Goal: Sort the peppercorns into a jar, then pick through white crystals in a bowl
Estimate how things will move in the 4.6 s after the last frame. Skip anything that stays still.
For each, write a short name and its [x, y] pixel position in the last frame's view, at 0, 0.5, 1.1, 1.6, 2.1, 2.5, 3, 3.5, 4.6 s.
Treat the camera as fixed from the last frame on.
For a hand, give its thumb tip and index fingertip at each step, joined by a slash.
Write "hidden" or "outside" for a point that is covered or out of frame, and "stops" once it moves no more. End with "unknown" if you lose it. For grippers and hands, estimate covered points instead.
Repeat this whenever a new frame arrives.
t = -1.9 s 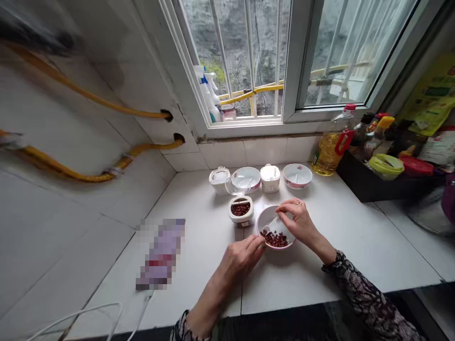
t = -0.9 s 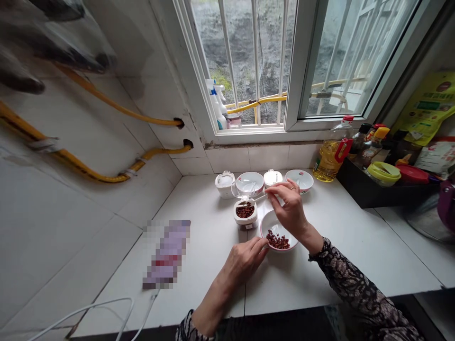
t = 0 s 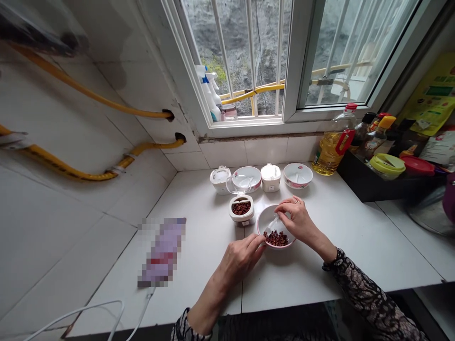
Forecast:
small white plastic spoon: [274, 223] [276, 220] [259, 195] [273, 205] [274, 222] [276, 217] [273, 211] [252, 200] [275, 218]
right hand: [278, 211]/[274, 216] [283, 208]/[278, 211] [272, 190]/[267, 191] [282, 196]/[276, 199] [279, 211]/[275, 215] [285, 206]/[279, 208] [282, 200]/[279, 202] [266, 197]/[258, 200] [281, 205]/[277, 208]

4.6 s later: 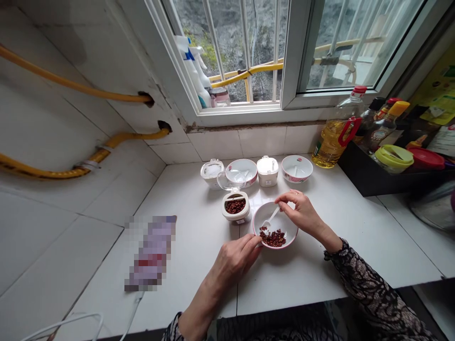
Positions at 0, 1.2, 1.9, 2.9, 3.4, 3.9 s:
small white plastic spoon: [272, 216] [263, 201] [269, 217] [271, 216] [260, 194] [253, 195]
right hand: [279, 202]/[274, 206] [271, 192]/[265, 197] [276, 205]/[273, 210] [277, 204]/[274, 208] [272, 185]/[269, 186] [269, 189]/[260, 193]

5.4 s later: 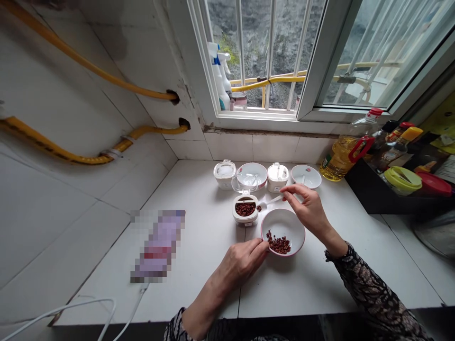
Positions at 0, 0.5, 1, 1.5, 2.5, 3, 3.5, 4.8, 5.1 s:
small white plastic spoon: [272, 201] [257, 199] [279, 223] [279, 226] [287, 221] [286, 222] [285, 221] [276, 225] [277, 226]
right hand: [284, 191]/[279, 193] [274, 199]/[263, 201] [286, 214]/[281, 218] [287, 215]/[284, 220] [298, 210]/[293, 214] [296, 211]/[292, 215] [294, 209]/[293, 212] [285, 214]/[279, 219] [286, 215]/[281, 219]

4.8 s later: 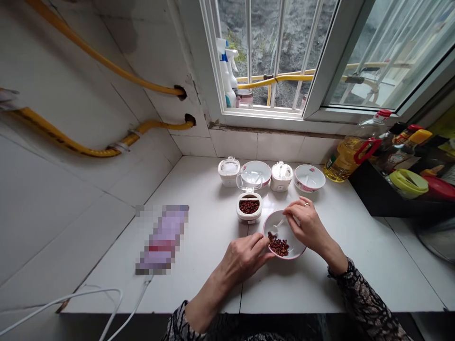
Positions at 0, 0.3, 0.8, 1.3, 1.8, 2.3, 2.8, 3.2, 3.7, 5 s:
small white plastic spoon: [279, 224] [280, 225] [279, 230] [282, 224] [264, 201] [285, 211] [280, 228] [279, 230] [285, 224] [282, 228]
right hand: [288, 213]/[282, 217] [289, 214]/[284, 218] [286, 217]/[281, 220] [291, 210]/[287, 212] [280, 201]/[269, 202] [297, 205]/[289, 206] [290, 219]/[284, 224] [290, 221]/[283, 224] [297, 214]/[293, 215] [291, 218]/[285, 221]

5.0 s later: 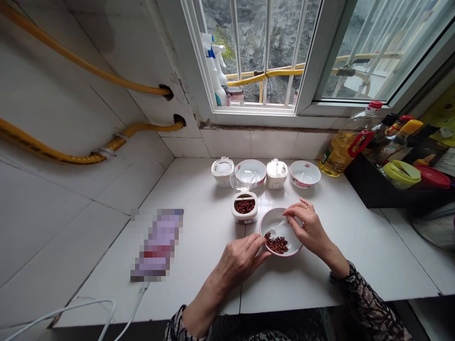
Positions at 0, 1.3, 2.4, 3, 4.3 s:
small white plastic spoon: [279, 225] [256, 198] [283, 223] [277, 209] [275, 227]
right hand: [287, 215]/[282, 218] [275, 204]/[258, 204] [294, 210]/[289, 212] [290, 197]/[285, 197] [285, 215]/[279, 217]

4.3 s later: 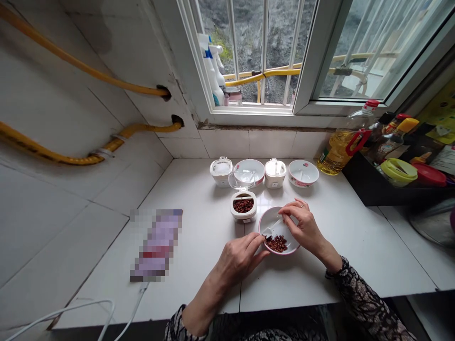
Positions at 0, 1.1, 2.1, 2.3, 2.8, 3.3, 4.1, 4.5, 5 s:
small white plastic spoon: [274, 225] [264, 194] [276, 227] [280, 224] [279, 218] [256, 194] [278, 222] [278, 225] [279, 221]
right hand: [284, 214]/[278, 216] [277, 186]/[270, 187] [284, 214]/[279, 217] [288, 210]/[284, 211] [289, 204]/[286, 205] [268, 188]/[260, 189] [284, 210]/[277, 214] [284, 211]/[278, 214] [287, 207]/[282, 209]

